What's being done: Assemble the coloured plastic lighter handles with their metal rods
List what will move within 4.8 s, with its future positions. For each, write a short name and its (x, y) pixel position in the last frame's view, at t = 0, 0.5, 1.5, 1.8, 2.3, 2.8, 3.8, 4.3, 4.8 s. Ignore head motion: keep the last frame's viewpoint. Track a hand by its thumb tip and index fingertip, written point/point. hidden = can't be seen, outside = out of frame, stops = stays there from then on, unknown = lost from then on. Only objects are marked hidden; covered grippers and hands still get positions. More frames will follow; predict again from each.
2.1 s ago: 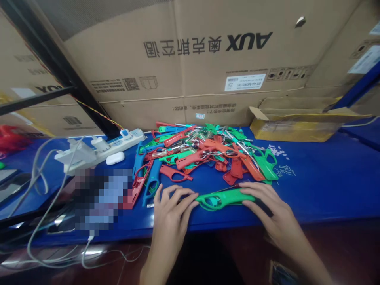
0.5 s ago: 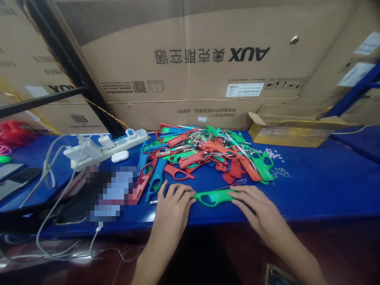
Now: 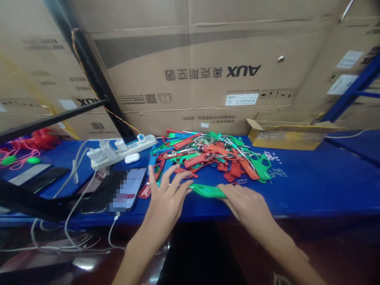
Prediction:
green lighter with metal rod: (203, 191) (198, 187) (187, 202) (190, 205) (228, 224) (220, 217) (224, 216) (239, 239) (242, 235)
left hand: (188, 188)/(195, 182) (192, 180)/(204, 178) (184, 185)/(193, 191) (188, 186)/(202, 193) (229, 209)/(240, 230) (227, 203)/(233, 220) (234, 210)/(228, 199) (255, 238)/(243, 212) (248, 241)/(251, 250)
right hand: (223, 193)/(218, 187) (209, 205)/(201, 199) (186, 234)/(192, 255) (191, 245)/(194, 249) (254, 147)/(230, 145) (223, 175)/(218, 179) (222, 192)/(221, 198) (241, 217)/(237, 227) (273, 181)/(279, 220)

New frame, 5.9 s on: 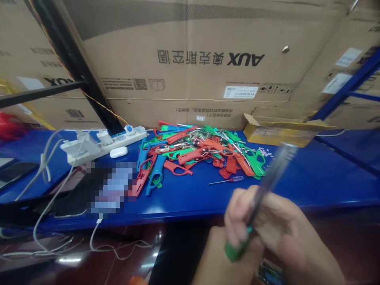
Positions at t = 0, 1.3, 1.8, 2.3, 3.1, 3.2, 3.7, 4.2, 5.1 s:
green lighter with metal rod: (236, 247) (205, 222) (207, 229) (179, 192) (177, 177) (178, 174) (173, 169) (172, 165) (168, 166)
left hand: (244, 226)/(251, 228) (189, 192)/(200, 214) (191, 199)/(203, 217) (180, 182)/(193, 177) (173, 163)/(188, 167) (177, 165)/(186, 169) (174, 160)/(179, 168) (171, 162)/(180, 174) (168, 161)/(174, 172)
right hand: (280, 253)/(239, 222) (209, 236)/(206, 253) (206, 239)/(207, 263) (274, 185)/(271, 187) (263, 175)/(268, 181) (269, 175)/(271, 181) (209, 186)/(212, 191) (177, 196)/(181, 200) (184, 185)/(183, 192)

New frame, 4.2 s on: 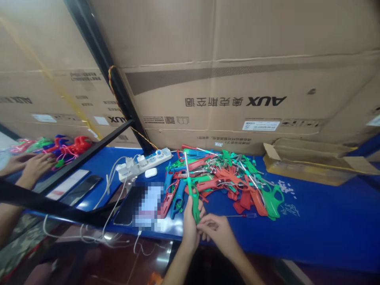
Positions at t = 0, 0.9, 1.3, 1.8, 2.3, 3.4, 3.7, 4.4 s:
green lighter with metal rod: (193, 196) (190, 197) (191, 196) (190, 197) (196, 222) (199, 225) (201, 225) (187, 225)
small purple-handled screwdriver: (245, 215) (245, 215) (245, 215) (245, 215) (245, 215) (243, 216) (246, 219) (256, 215)
left hand: (193, 195)/(199, 204) (190, 194)/(195, 201) (191, 194)/(195, 199) (193, 197)/(195, 195) (183, 222)/(181, 216) (224, 231)/(230, 217) (223, 230)/(229, 220) (204, 221)/(213, 211)
right hand: (197, 227)/(200, 228) (202, 217)/(201, 221) (201, 215)/(197, 217) (201, 222)/(199, 210) (227, 238)/(220, 226) (247, 220)/(244, 213) (248, 220)/(245, 217) (256, 216)/(257, 211)

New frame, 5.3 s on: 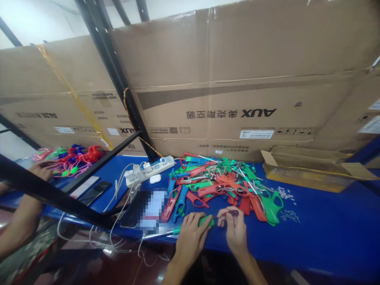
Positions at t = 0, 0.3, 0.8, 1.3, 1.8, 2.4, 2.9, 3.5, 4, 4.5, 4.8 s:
green lighter with metal rod: (188, 227) (188, 228) (188, 229) (187, 229) (188, 229) (188, 228) (188, 226) (188, 227) (201, 230) stops
small purple-handled screwdriver: (228, 214) (228, 214) (220, 215) (214, 207) (213, 209) (213, 206) (214, 208) (214, 212) (231, 211) stops
left hand: (207, 226)/(213, 217) (207, 226)/(212, 217) (207, 227)/(213, 217) (207, 227)/(213, 217) (207, 226)/(213, 218) (209, 227)/(211, 217) (210, 228)/(211, 217) (208, 226)/(213, 216) (221, 229)/(226, 221) stops
right hand: (228, 212)/(226, 211) (227, 212)/(225, 211) (217, 215)/(216, 203) (219, 207)/(210, 199) (214, 207)/(209, 201) (217, 207)/(208, 196) (217, 207)/(213, 197) (216, 213)/(214, 202) (233, 214)/(226, 203) (232, 213)/(228, 204) (228, 214)/(224, 207)

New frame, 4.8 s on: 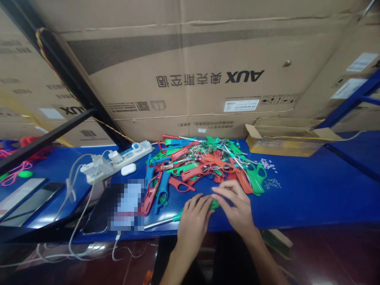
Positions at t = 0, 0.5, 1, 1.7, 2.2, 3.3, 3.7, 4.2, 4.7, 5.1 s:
green lighter with metal rod: (188, 213) (188, 213) (187, 213) (187, 213) (187, 213) (188, 215) (188, 215) (187, 215) (213, 244) (219, 213)
small purple-handled screwdriver: (216, 194) hidden hidden hidden hidden hidden hidden (233, 202) hidden hidden
left hand: (212, 209)/(213, 199) (212, 209)/(213, 199) (211, 208)/(213, 199) (210, 209)/(213, 199) (210, 210)/(213, 199) (210, 210)/(214, 200) (210, 210)/(213, 200) (210, 209)/(211, 201) (241, 283)/(262, 280) (207, 235)/(207, 201)
right hand: (216, 195)/(211, 189) (216, 196)/(205, 189) (214, 193)/(201, 187) (215, 187)/(210, 184) (217, 191)/(213, 184) (222, 194)/(214, 189) (212, 193)/(212, 190) (237, 201)/(235, 199) (241, 229)/(233, 234) (212, 218)/(208, 210)

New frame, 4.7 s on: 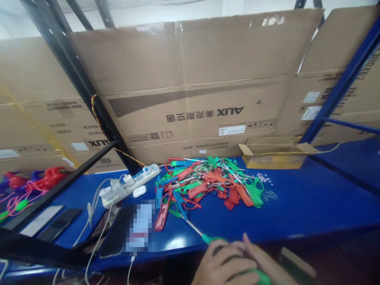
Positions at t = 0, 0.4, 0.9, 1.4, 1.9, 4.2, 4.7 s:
green lighter with metal rod: (223, 252) (226, 223) (195, 208) (191, 216) (195, 217) hidden hidden
left hand: (251, 284)/(266, 275) (217, 241)/(213, 213) (192, 207)/(204, 204) (190, 209)/(199, 214) (193, 207)/(202, 214) (207, 210)/(221, 214) (206, 207)/(219, 212)
right hand: (246, 236)/(240, 243) (220, 228)/(216, 223) (194, 213)/(191, 210) (230, 199)/(228, 206) (229, 200)/(226, 206) unknown

